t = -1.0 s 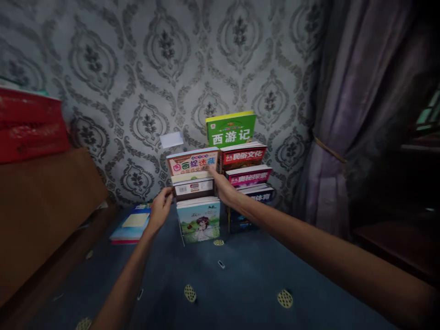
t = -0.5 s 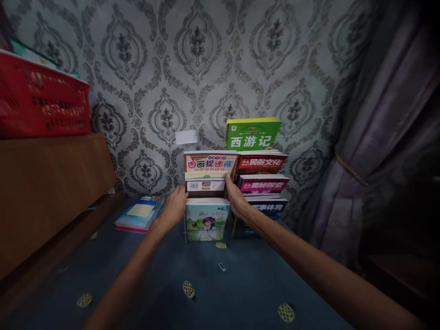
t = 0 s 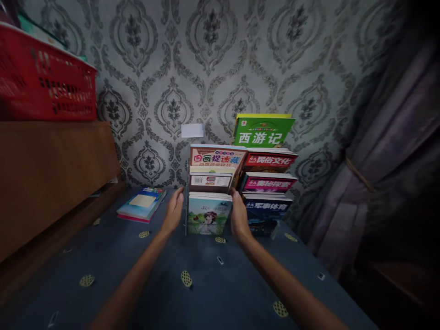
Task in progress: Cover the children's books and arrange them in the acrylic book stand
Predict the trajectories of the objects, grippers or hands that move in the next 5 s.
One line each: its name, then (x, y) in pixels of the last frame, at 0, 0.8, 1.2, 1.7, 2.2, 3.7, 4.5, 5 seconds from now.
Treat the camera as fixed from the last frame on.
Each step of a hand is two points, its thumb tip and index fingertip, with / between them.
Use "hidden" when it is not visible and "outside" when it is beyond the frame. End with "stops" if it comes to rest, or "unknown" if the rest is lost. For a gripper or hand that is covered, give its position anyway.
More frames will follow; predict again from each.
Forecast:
blue children's book with orange carp cover: (142, 203) (142, 203) (142, 203) (142, 203) (142, 203) hidden (156, 276) (160, 279)
left hand: (181, 194)/(184, 187) (196, 208)/(189, 194) (191, 202)/(185, 189) (194, 196)/(190, 182) (162, 186)/(169, 183) unknown
right hand: (236, 195)/(227, 189) (234, 195)/(226, 197) (234, 194)/(231, 189) (230, 190)/(229, 183) (232, 191)/(232, 183) (174, 251)/(167, 253) outside/(152, 305) outside/(154, 316)

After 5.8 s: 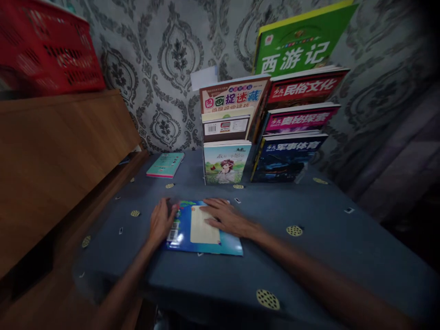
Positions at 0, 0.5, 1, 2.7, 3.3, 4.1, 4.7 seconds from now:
blue children's book with orange carp cover: (204, 227) (206, 230) (211, 233) (215, 212) (214, 213) (212, 214) (214, 241)
left hand: (175, 205)/(172, 198) (187, 219)/(189, 208) (186, 219)/(185, 208) (186, 219)/(185, 214) (207, 211)/(207, 195) (193, 202)/(192, 195) (192, 231)/(186, 234)
right hand: (205, 220)/(198, 208) (192, 232)/(192, 210) (219, 222)/(220, 202) unknown

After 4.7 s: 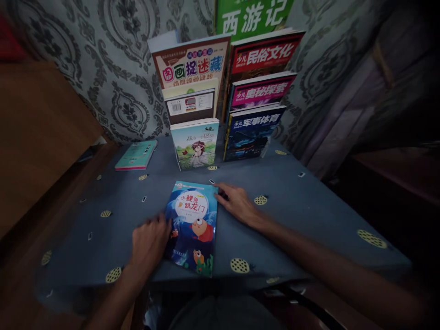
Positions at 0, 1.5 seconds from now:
blue children's book with orange carp cover: (192, 225) (189, 214)
left hand: (168, 220)/(163, 224) (208, 245)/(221, 238)
right hand: (216, 194)/(211, 187) (193, 194)/(190, 180)

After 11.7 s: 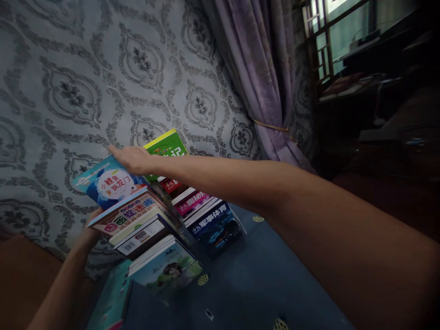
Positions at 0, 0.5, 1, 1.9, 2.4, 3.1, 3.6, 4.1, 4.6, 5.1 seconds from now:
blue children's book with orange carp cover: (111, 186) (117, 186) (118, 187) (123, 190) (116, 192) (121, 189) (123, 188) (123, 188) (123, 187) (119, 190)
right hand: (125, 163)/(110, 155) (124, 169)/(109, 163) (128, 165)/(114, 157) (128, 169)/(130, 168) (122, 172)/(130, 174) (132, 170)/(129, 169) (136, 168)/(133, 168) (137, 168)/(132, 169) (134, 167)/(122, 163) (127, 171)/(118, 168)

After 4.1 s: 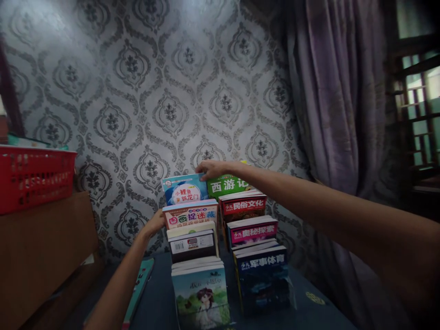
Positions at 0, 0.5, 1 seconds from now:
right hand: (204, 180)/(198, 179) (202, 178)/(191, 171) (198, 179)/(191, 174)

